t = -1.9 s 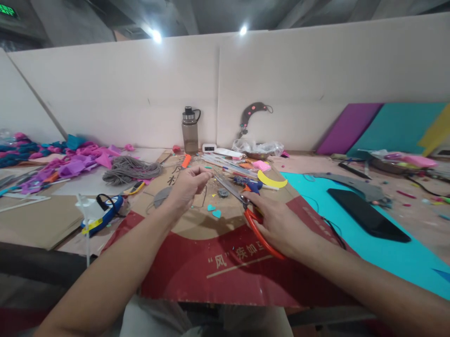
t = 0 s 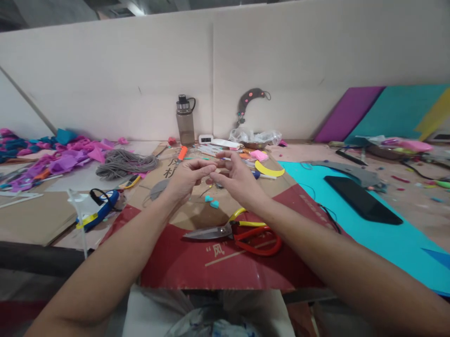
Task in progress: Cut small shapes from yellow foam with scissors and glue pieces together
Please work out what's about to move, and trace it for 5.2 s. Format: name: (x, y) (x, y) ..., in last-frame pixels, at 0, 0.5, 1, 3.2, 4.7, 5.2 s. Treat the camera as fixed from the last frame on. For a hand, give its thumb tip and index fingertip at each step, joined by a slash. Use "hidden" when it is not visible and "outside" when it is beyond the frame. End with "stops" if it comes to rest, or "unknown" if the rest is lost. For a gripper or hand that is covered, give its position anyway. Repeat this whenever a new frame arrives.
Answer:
blue hot glue gun: (255, 174) (255, 174) (255, 174) (248, 169) (238, 151) (238, 152)
small teal foam heart: (209, 198) (209, 198) (211, 198) (203, 163) (196, 158) (199, 159)
short piece of grey string: (200, 194) (195, 194) (190, 209) (214, 195) stops
left hand: (216, 166)/(215, 169) (216, 174)/(213, 179) (210, 200)/(211, 198) (199, 166)/(201, 170) (200, 161)/(193, 161) (203, 162)/(195, 162)
right hand: (209, 173)/(215, 159) (217, 175)/(222, 177) (215, 181)/(215, 183) (249, 176)/(249, 174) (235, 169)/(232, 158) (234, 169)/(232, 154)

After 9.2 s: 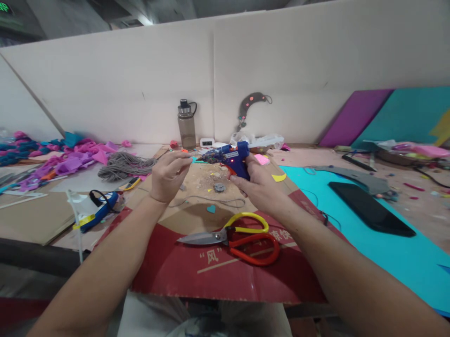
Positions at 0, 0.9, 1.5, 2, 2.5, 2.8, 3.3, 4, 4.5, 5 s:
blue hot glue gun: (234, 156) (249, 167) (256, 171) stops
small teal foam heart: (194, 160) (197, 162) (206, 171) (214, 177) (214, 178) (214, 177) (213, 178) (214, 178) (215, 181) (216, 181)
short piece of grey string: (212, 199) (212, 199) (210, 199) (221, 197) (220, 200) stops
left hand: (190, 165)/(195, 163) (193, 164)/(195, 161) (203, 173)/(207, 172) (207, 180)/(214, 179) (207, 182)/(213, 181) (206, 182)/(213, 180) (206, 183)/(213, 180) (207, 182)/(214, 181) stops

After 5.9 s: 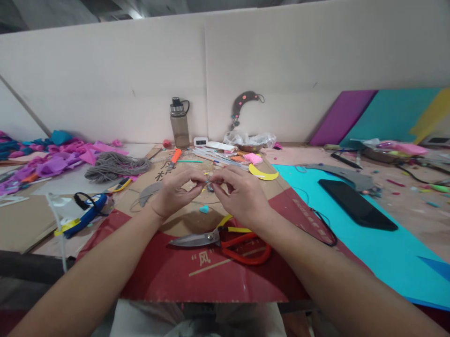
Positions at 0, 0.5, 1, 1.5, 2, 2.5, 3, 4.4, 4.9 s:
small teal foam heart: (208, 183) hidden hidden hidden (206, 175) (204, 173) (206, 174) (206, 178) (209, 180)
left hand: (202, 183)/(207, 183) (206, 185)/(209, 184) (205, 185)/(209, 183) (204, 184)/(209, 182) (202, 179)/(204, 174) (204, 177)/(205, 177) (205, 177)/(205, 181) (211, 182)/(209, 184) (212, 183)/(210, 183)
right hand: (216, 182)/(210, 182) (217, 185)/(212, 184) (216, 185)/(211, 184) (215, 186)/(210, 183) (210, 186)/(208, 172) (209, 185)/(209, 167) (214, 180)/(212, 165) (216, 179)/(213, 173) (215, 181)/(214, 184)

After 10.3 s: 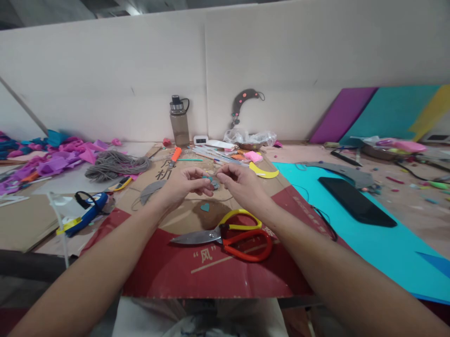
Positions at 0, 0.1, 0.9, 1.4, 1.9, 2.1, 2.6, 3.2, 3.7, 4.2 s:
blue hot glue gun: hidden hidden (239, 176) (241, 144) (230, 154) (230, 154) (230, 154) (230, 155) (230, 154) (242, 160)
small teal foam heart: (208, 178) (209, 178) (191, 164) (190, 162) stops
short piece of grey string: (214, 198) (215, 198) (200, 185) (199, 187) (200, 185) (200, 186) (200, 186) (199, 185) (200, 184) (204, 184)
left hand: (213, 181)/(210, 180) (212, 181)/(210, 179) (195, 167)/(190, 166) (193, 165)/(189, 166) (192, 164)/(189, 167) (193, 164)/(189, 167) (194, 163)/(189, 166) stops
right hand: (219, 174)/(217, 180) (218, 174)/(216, 180) (240, 186)/(242, 185) (233, 163)/(234, 155) (224, 168)/(234, 171) (223, 170)/(234, 171) (224, 170)/(234, 171) (224, 169)/(235, 172) (224, 170)/(235, 171) (236, 170)/(240, 171)

